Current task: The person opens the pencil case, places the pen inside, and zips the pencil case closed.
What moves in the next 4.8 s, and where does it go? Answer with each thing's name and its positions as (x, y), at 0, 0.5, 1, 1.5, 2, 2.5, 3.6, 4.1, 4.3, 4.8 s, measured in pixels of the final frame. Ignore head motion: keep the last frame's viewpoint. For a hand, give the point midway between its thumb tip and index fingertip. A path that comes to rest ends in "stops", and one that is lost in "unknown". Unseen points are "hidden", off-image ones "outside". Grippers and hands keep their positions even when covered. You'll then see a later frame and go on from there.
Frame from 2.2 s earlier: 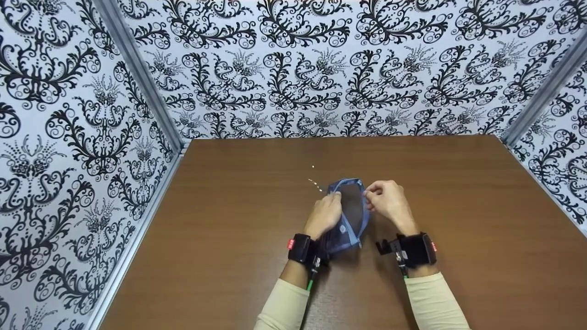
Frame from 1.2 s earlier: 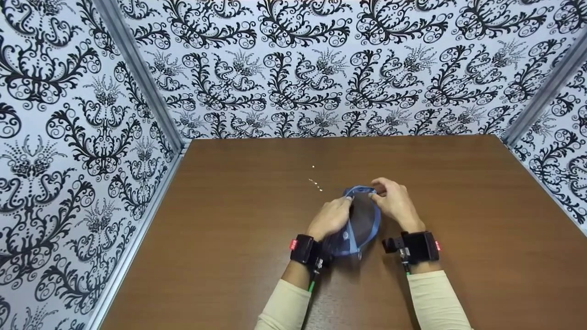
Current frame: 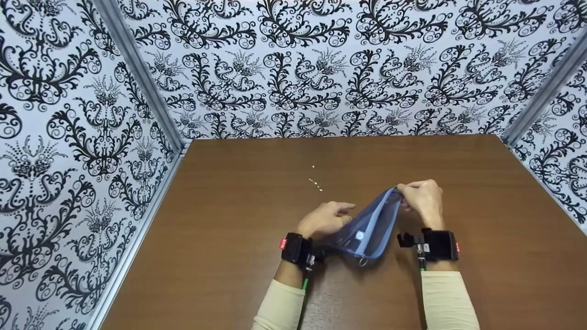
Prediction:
blue mesh zippered pencil case: (368, 227) (372, 221) (370, 213) (368, 202) (369, 199) (370, 198) (372, 202) stops
left hand: (356, 215) (345, 232) (345, 225) (337, 206) (337, 201) (338, 197) (341, 204) stops
right hand: (401, 190) (410, 190) (412, 193) (410, 192) (348, 199) (338, 204) (347, 197) stops

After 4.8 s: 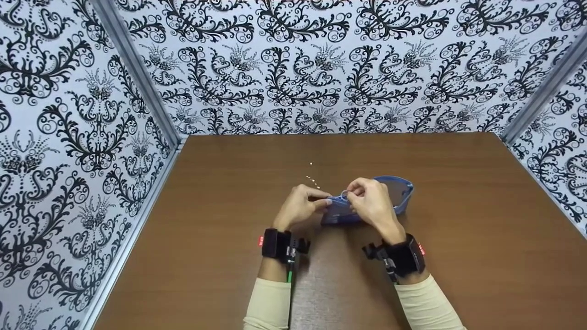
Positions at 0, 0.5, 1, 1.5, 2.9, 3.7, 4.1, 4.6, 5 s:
blue mesh zippered pencil case: (368, 202) (367, 203) (365, 203) (364, 204) (360, 207) (358, 207) (354, 208) stops
left hand: (335, 203) (333, 203) (331, 203) (330, 204) (324, 203) (321, 201) (319, 201) (315, 200) (310, 199)
right hand: (349, 195) (352, 196) (357, 196) (357, 197) (371, 195) (378, 194) (383, 193) (397, 191) (406, 192)

